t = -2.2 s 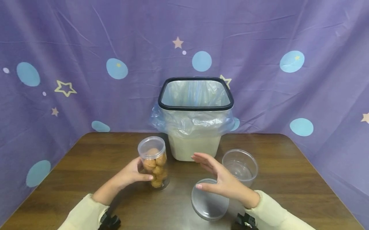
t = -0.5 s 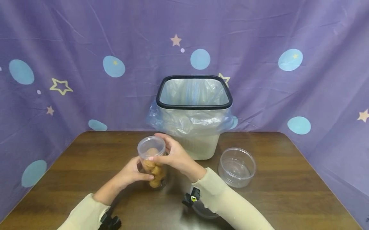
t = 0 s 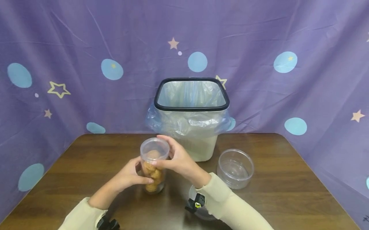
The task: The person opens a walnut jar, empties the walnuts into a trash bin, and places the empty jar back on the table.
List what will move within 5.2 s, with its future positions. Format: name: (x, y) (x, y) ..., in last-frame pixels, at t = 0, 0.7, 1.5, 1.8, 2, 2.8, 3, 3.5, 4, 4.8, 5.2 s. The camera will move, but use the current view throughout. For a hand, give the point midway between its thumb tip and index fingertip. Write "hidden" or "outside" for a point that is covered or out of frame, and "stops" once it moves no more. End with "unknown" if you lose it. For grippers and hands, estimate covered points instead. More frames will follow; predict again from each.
clear plastic jar of walnuts: (154, 167) (162, 172) (174, 178) (178, 182) (180, 184) (182, 184) (183, 181) (183, 179) (183, 178) (185, 179) (184, 181)
small clear plastic screw lid: (155, 149) (173, 153) (192, 164) (198, 167) (203, 169) (209, 169) (209, 166) (208, 164) (209, 164) (210, 166) (210, 167)
left hand: (150, 169) (160, 172) (172, 179) (177, 182) (179, 183) (184, 181) (185, 180) (185, 178) (185, 177) (185, 179) (185, 181)
right hand: (151, 149) (168, 152) (187, 163) (193, 166) (197, 169) (205, 169) (204, 165) (202, 162) (202, 162) (203, 165) (203, 167)

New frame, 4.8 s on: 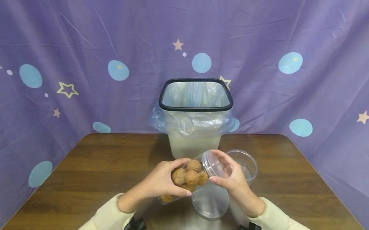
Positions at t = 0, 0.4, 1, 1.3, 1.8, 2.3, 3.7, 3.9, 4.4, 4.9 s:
clear plastic jar of walnuts: (188, 178) (188, 180) (187, 182) (188, 190) (187, 188) (186, 182) (183, 179) (183, 178) (182, 180) (181, 183)
small clear plastic screw lid: (213, 165) (214, 167) (214, 168) (215, 174) (214, 172) (210, 168) (208, 163) (208, 163) (208, 165) (207, 167)
left hand: (188, 178) (188, 180) (189, 182) (190, 187) (188, 187) (186, 181) (186, 178) (186, 177) (184, 179) (183, 182)
right hand: (206, 164) (206, 166) (207, 168) (208, 173) (206, 172) (204, 166) (202, 163) (203, 163) (203, 164) (203, 167)

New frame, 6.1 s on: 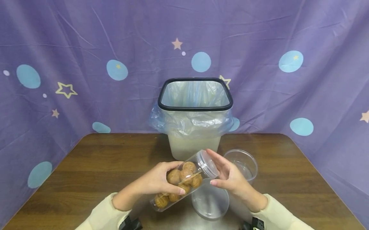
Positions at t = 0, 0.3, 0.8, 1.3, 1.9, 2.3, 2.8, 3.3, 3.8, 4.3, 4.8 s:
left hand: (183, 180) (183, 176) (184, 176) (186, 178) (187, 179) (187, 181) (188, 182) (187, 184) (186, 184) (186, 185) (185, 187)

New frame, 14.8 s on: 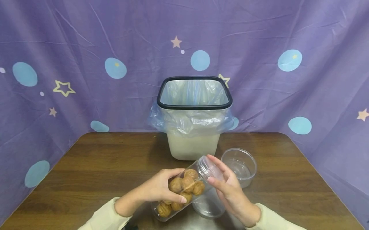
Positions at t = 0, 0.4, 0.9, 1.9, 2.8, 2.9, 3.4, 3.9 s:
clear plastic jar of walnuts: (183, 188) (183, 190) (182, 192) (181, 192) (174, 183) (173, 182) (168, 175) (167, 171)
small clear plastic screw lid: (210, 169) (211, 171) (210, 173) (214, 169) (215, 166) (215, 166) (209, 171) (195, 188)
left hand: (185, 188) (185, 190) (183, 192) (180, 191) (174, 179) (173, 178) (167, 172) (165, 167)
right hand: (203, 167) (203, 168) (202, 169) (207, 165) (208, 163) (208, 163) (201, 169) (187, 186)

